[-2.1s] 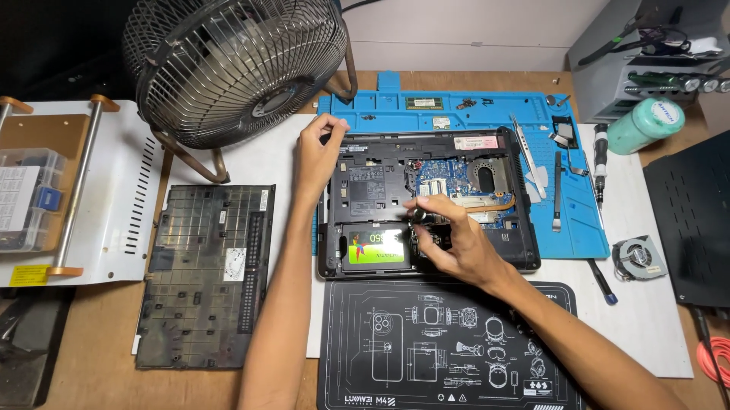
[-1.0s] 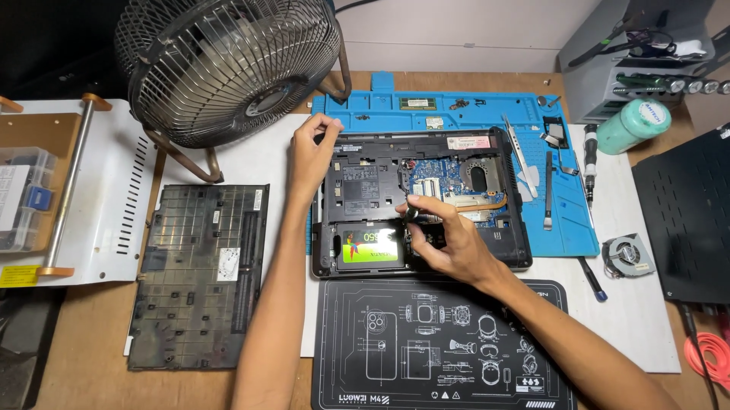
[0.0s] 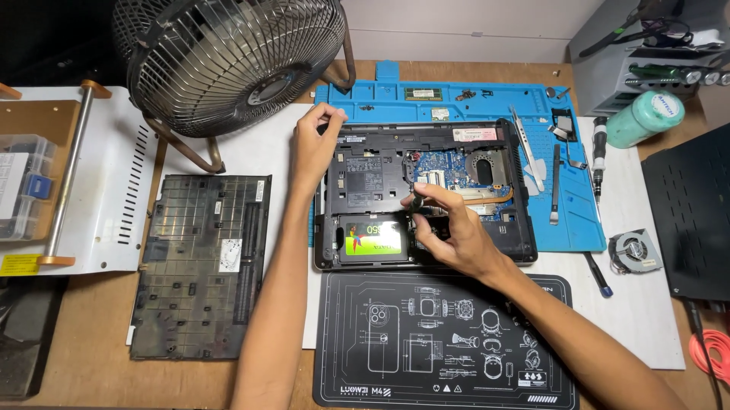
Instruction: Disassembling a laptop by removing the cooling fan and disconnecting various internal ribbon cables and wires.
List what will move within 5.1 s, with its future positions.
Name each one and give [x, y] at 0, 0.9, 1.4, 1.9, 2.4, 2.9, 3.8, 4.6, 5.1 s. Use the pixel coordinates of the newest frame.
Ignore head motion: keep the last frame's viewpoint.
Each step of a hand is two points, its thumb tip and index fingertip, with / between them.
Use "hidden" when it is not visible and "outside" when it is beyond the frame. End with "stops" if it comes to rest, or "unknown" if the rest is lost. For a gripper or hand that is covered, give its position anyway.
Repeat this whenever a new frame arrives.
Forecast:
black precision screwdriver with silver cap: [415, 204] [413, 204] [410, 209] [414, 200] [416, 199] [440, 181] [465, 169] [468, 170] [462, 176]
left hand: [341, 110]/[347, 122] [340, 110]/[346, 120] [340, 109]/[346, 120] [341, 109]/[347, 119] [341, 112]/[345, 123] [345, 113]/[348, 124] [418, 182]/[418, 181] [357, 103]/[362, 105] [340, 119]/[359, 112]
right hand: [410, 222]/[410, 191] [416, 217]/[416, 185] [410, 224]/[410, 195] [414, 214]/[414, 181] [413, 216]/[415, 181] [429, 198]/[460, 148] [457, 175]/[467, 158] [454, 177]/[465, 160] [451, 186]/[462, 165]

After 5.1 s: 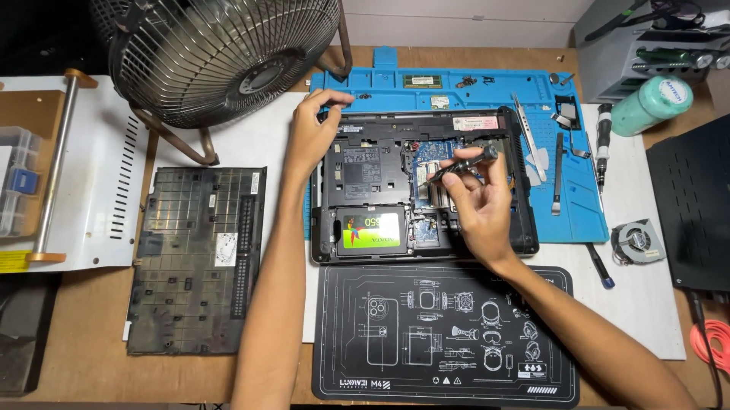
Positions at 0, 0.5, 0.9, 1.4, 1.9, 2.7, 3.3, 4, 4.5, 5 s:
black precision screwdriver with silver cap: [462, 166] [440, 233] [435, 233] [433, 242] [427, 237] [427, 239] [429, 233] [428, 234] [427, 233] [430, 227]
right hand: [451, 177]/[462, 155] [432, 246]/[465, 228] [427, 247]/[456, 232] [423, 249]/[450, 238] [419, 250]/[439, 241] [419, 250]/[440, 238] [425, 244]/[446, 226] [422, 246]/[442, 229] [420, 246]/[443, 222] [423, 243]/[443, 220]

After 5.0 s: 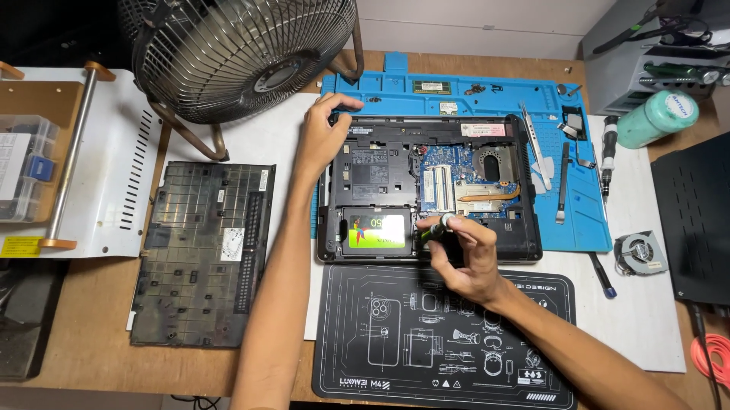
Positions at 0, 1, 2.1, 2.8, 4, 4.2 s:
black precision screwdriver with silver cap: [435, 230] [432, 234] [466, 223] [454, 229] stops
left hand: [341, 121]/[364, 109] [381, 119]/[388, 120] [411, 230]/[414, 228] [371, 119]/[375, 108] [354, 103]/[367, 104] [356, 106]/[365, 111]
right hand: [427, 246]/[449, 224] [426, 245]/[448, 226] [455, 232]/[507, 221] [443, 238]/[488, 226] [438, 241]/[475, 227] [438, 242]/[475, 228]

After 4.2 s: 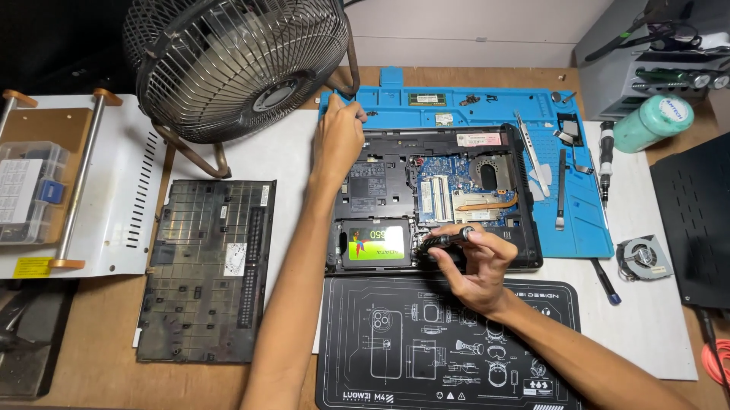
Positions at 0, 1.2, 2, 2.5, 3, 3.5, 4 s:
left hand: [352, 120]/[362, 124] [351, 120]/[363, 122] [351, 121]/[364, 128] [351, 122]/[365, 128] [353, 123]/[370, 125] [355, 123]/[372, 121] [357, 122]/[376, 120]

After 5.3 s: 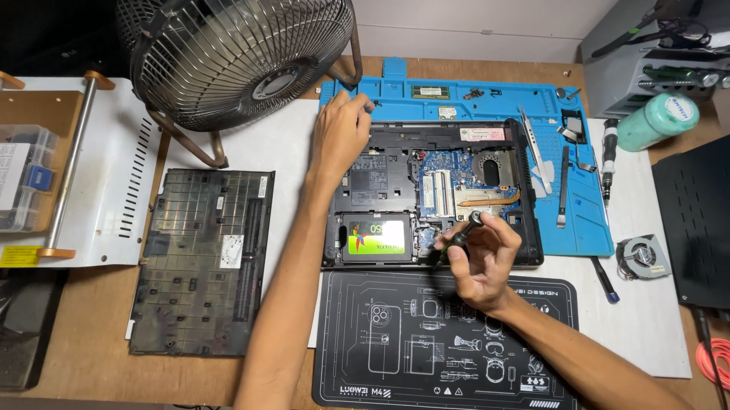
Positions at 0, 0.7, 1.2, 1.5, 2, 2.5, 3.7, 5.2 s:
black precision screwdriver with silver cap: [460, 235] [450, 244] [462, 267] [423, 239] [402, 217] [404, 226] [400, 218] [393, 215]
left hand: [359, 111]/[371, 114] [398, 184]/[411, 178] [449, 263]/[457, 227] [403, 230]/[421, 211] [381, 214]/[395, 200] [376, 220]/[397, 207] [380, 218]/[394, 205] [384, 215]/[391, 202]
right hand: [445, 247]/[479, 221] [451, 243]/[452, 228] [437, 260]/[453, 252] [425, 250]/[449, 234] [436, 229]/[432, 227] [417, 250]/[422, 238] [419, 247]/[420, 246] [415, 233]/[415, 234]

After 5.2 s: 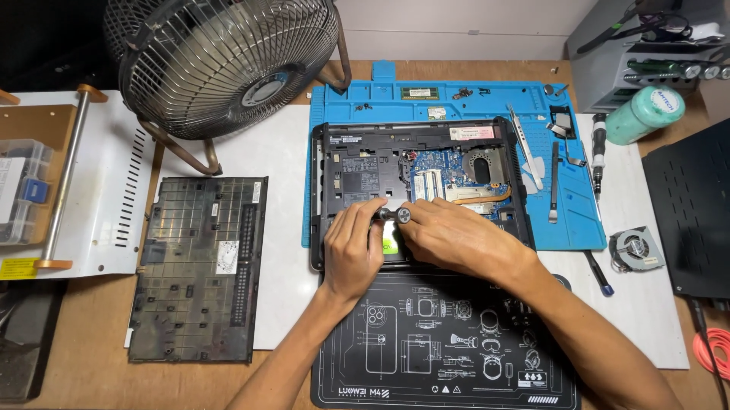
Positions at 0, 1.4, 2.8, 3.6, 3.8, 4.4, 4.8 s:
black precision screwdriver with silver cap: [389, 214] [388, 218] [396, 273] [395, 272] [395, 272] [403, 265] [398, 263]
left hand: [380, 215]/[387, 202] [380, 219]/[387, 205] [409, 237]/[407, 233] [409, 236]/[407, 234] [410, 237]/[406, 235] [409, 243]/[402, 243] [403, 234]/[392, 246]
right hand: [411, 232]/[412, 232] [441, 215]/[437, 208] [435, 238]/[434, 223] [434, 226]/[426, 221] [432, 225]/[427, 227] [430, 228]/[422, 226] [422, 237]/[414, 237]

